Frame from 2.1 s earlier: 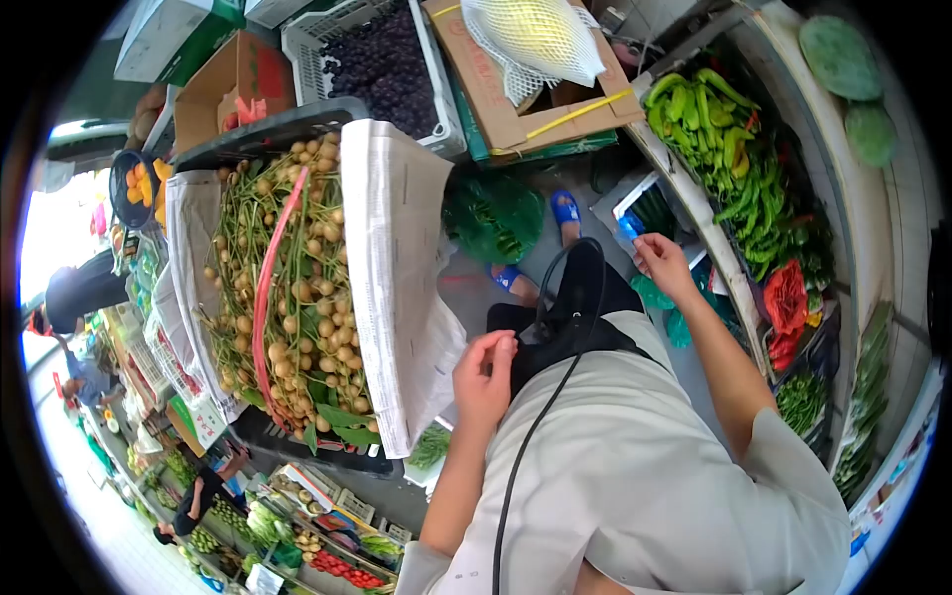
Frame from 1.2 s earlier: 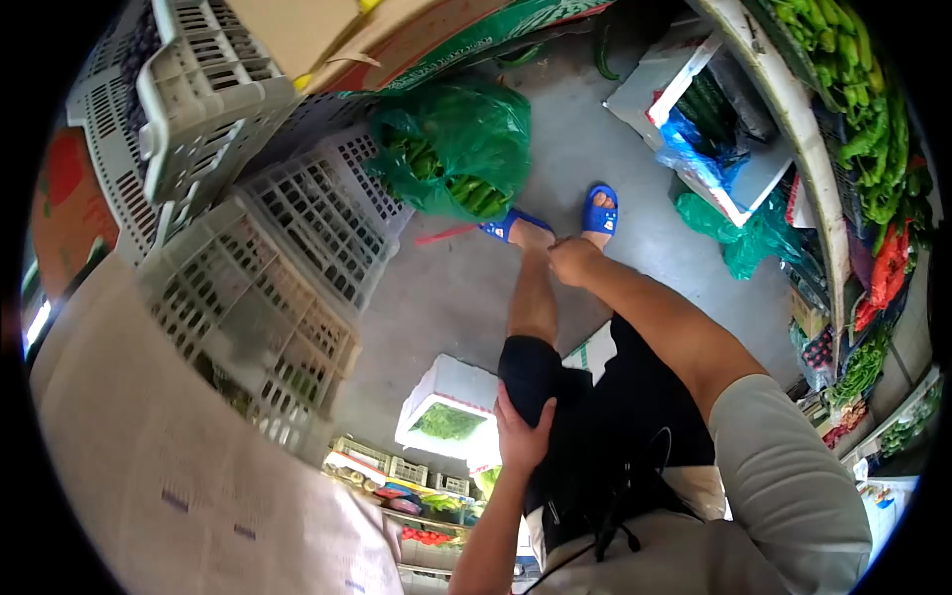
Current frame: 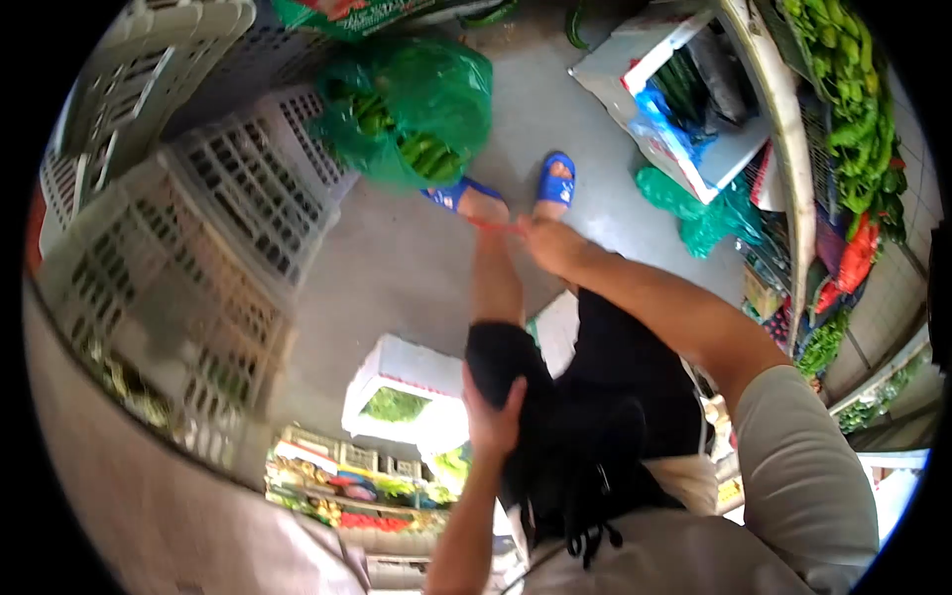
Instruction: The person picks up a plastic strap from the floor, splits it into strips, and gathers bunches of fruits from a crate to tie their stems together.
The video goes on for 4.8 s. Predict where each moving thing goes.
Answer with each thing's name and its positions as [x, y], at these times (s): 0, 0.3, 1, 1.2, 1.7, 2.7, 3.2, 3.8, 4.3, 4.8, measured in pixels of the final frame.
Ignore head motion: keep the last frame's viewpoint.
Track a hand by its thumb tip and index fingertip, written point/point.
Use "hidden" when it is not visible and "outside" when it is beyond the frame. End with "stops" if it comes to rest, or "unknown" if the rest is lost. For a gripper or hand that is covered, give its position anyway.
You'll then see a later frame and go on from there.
red plastic strap: [498, 226] [666, 406] hidden hidden hidden hidden hidden hidden hidden hidden
right hand: [527, 244]/[526, 226] [607, 305]/[606, 303] outside unknown

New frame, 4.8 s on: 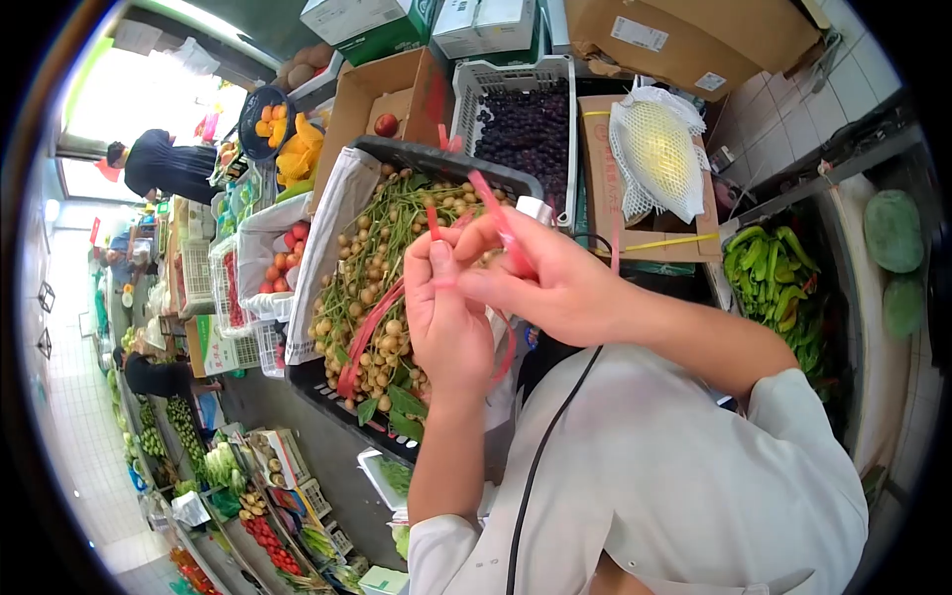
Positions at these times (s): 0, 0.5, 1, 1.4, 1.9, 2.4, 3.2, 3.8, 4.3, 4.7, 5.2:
red plastic strap: [498, 238] [495, 305] [498, 290] [472, 333] [357, 432] [431, 408] [473, 386] [480, 364] [479, 411] [477, 414] [516, 363]
red plastic strap: [372, 320] [372, 320] [372, 320] [372, 320] [360, 337] [375, 361] [429, 325] [437, 340] [447, 346] [453, 365] [461, 334]
left hand: [435, 251]/[454, 238] [472, 288]/[495, 265] [474, 326]/[485, 254] [460, 381]/[480, 412] [287, 458]/[291, 441] [353, 374]/[377, 330] [432, 314]/[466, 322] [442, 328]/[446, 321] [412, 334]/[413, 323] [419, 341]/[425, 331] [434, 304]/[440, 297]
right hand: [467, 275]/[458, 245] [486, 329]/[477, 287] [478, 311]/[487, 336] [503, 182]/[511, 207] [426, 267]/[415, 260] [478, 327]/[466, 318] [524, 263]/[515, 240] [462, 317]/[463, 310] [552, 218]/[525, 224] [766, 127]/[752, 118] [650, 174]/[619, 167]

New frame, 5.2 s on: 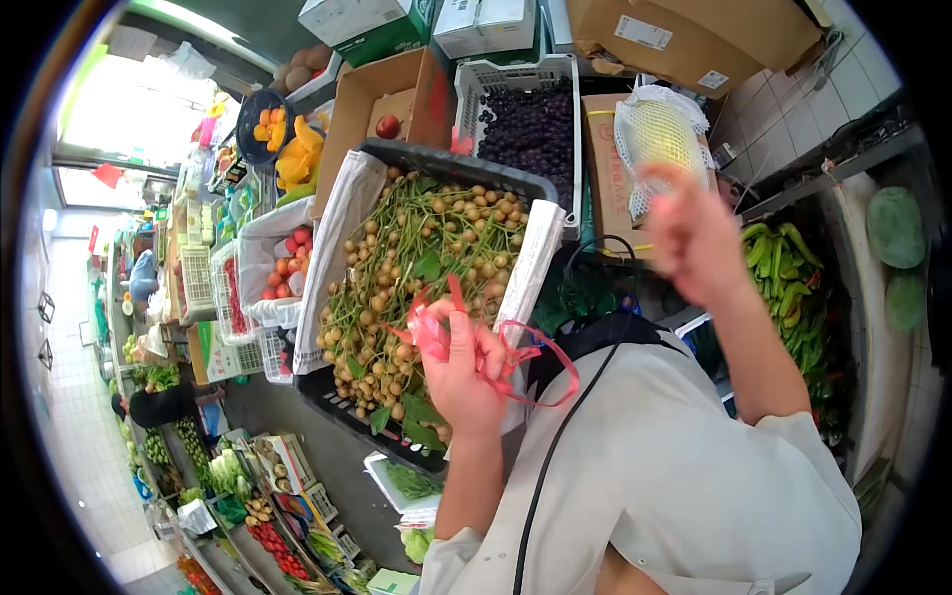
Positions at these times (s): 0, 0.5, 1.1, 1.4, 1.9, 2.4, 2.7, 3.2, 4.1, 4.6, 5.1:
red plastic strap: [483, 345] [502, 328] [528, 339] [536, 307] [527, 320] [436, 357] [361, 377] [546, 288] [442, 368] [447, 324] [353, 246]
left hand: [454, 314]/[460, 306] [484, 318]/[486, 311] [475, 314]/[474, 302] [560, 316]/[550, 295] [539, 315]/[539, 301] [305, 379]/[308, 370] [251, 416]/[267, 419] [556, 283]/[566, 267] [629, 355]/[617, 337] [491, 298]/[551, 343] [332, 178]/[393, 177]
right hand: [671, 180]/[640, 173] [539, 308]/[531, 300] [597, 265]/[595, 258] [583, 301]/[583, 290] [586, 312]/[583, 314] [809, 153]/[805, 157] [836, 169]/[830, 166] [581, 268]/[574, 268] [512, 256]/[528, 259] [574, 183]/[552, 161] [521, 229]/[513, 276]

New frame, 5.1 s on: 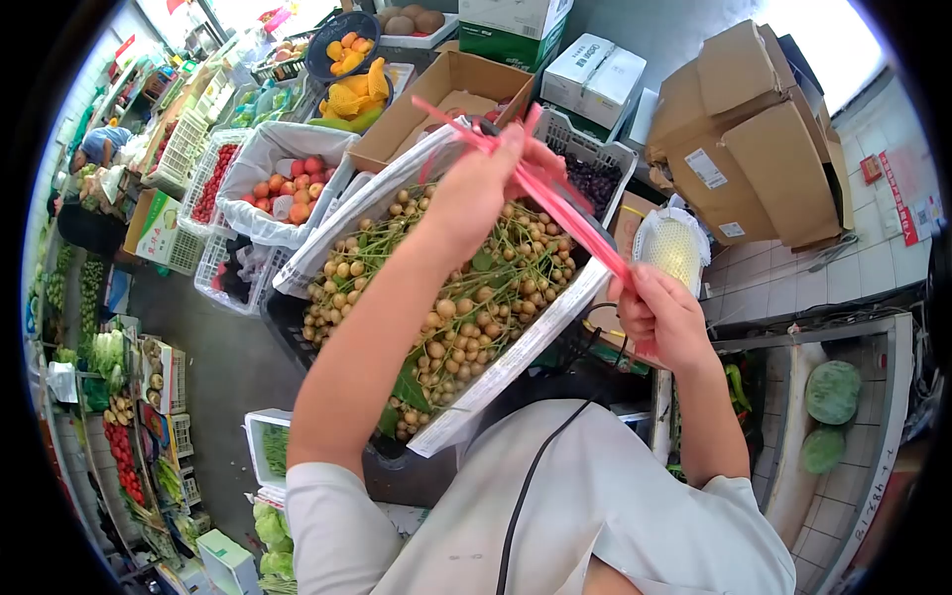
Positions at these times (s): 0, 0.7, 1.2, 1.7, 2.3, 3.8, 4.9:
red plastic strap: [550, 196] [488, 178] [512, 208] stops
bunch of yellow-brown fruit on stems: hidden hidden [350, 286] [321, 261] [351, 327] [267, 398] [349, 316]
left hand: [520, 130]/[556, 167] [314, 258]/[319, 240] [369, 385]/[372, 374] [391, 375]/[426, 318] [383, 360]/[417, 340] [301, 389]/[324, 390] [394, 339]/[409, 314]
right hand: [642, 264]/[611, 296] [538, 241]/[553, 238] [390, 282]/[407, 267] [374, 299]/[368, 302] [423, 391]/[406, 367] [361, 274]/[382, 260] [434, 367]/[420, 340]

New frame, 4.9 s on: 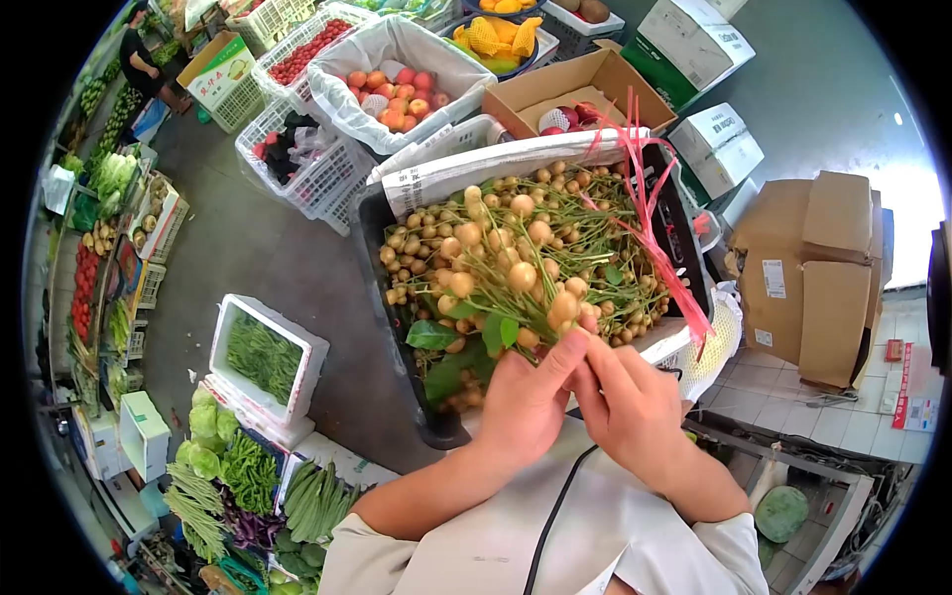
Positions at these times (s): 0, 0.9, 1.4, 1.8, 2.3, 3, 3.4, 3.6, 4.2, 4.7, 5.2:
bunch of yellow-brown fruit on stems: [509, 275] [496, 303] [489, 312] [403, 331] [410, 359] [404, 333] [479, 318] [489, 322] [487, 325] [439, 342] [411, 355]
left hand: [575, 332]/[583, 307] [546, 338]/[584, 320] [510, 327]/[536, 351] [434, 381]/[435, 422] [456, 399]/[463, 461] [446, 365]/[475, 418] [539, 338]/[595, 352] [545, 338]/[600, 347] [517, 352]/[570, 368] [496, 415]/[478, 457] [492, 426]/[470, 466]
right hand: [582, 373]/[587, 341] [587, 394]/[576, 338] [562, 445]/[556, 415] [611, 337]/[616, 292] [572, 243]/[592, 232] [689, 216]/[685, 198] [669, 239]/[658, 226] [626, 272]/[609, 250] [572, 415]/[563, 386] [612, 261]/[636, 219] [621, 256]/[638, 215]

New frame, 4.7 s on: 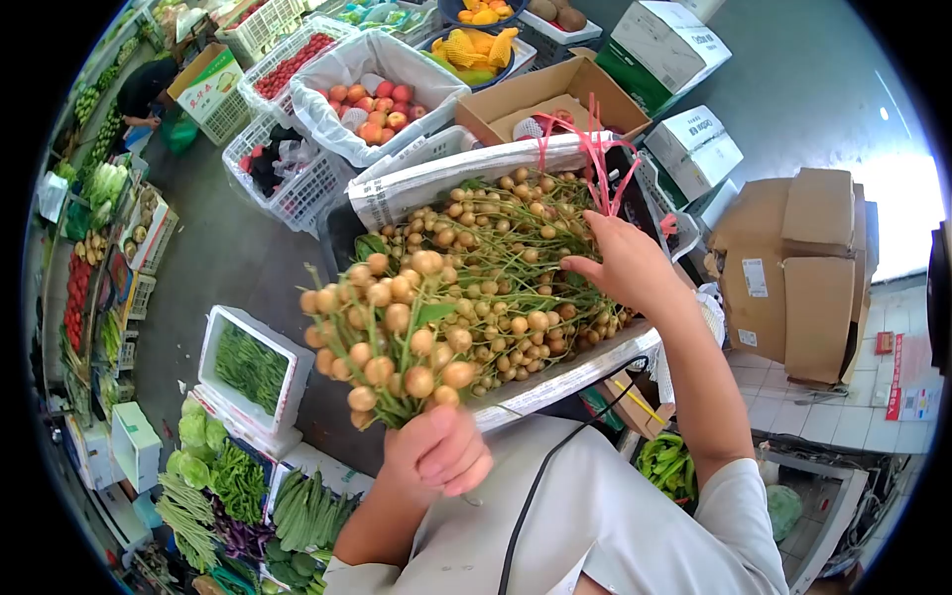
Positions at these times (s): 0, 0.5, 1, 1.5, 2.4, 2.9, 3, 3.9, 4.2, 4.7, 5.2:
bunch of yellow-brown fruit on stems: [387, 339] [365, 352] [376, 350] [418, 335] [432, 315] [458, 318] [467, 316] [502, 392] [507, 393] [383, 364] [343, 354]
left hand: [441, 409]/[425, 450] [441, 421]/[422, 460] [448, 412]/[433, 451] [491, 370]/[475, 431] [445, 348]/[519, 336] [476, 359]/[518, 364] [465, 372]/[523, 389] [547, 475]/[531, 472] [558, 470]/[550, 486] [337, 472]/[401, 513] [360, 454]/[399, 474]
right hand: [570, 262]/[595, 220] [580, 258]/[598, 216] [659, 191]/[679, 205] [652, 217]/[669, 244] [525, 400]/[513, 345] [534, 454]/[516, 404] [537, 456]/[527, 407] [569, 334]/[492, 343] [552, 330]/[477, 339] [575, 330]/[572, 308] [560, 307]/[575, 315]

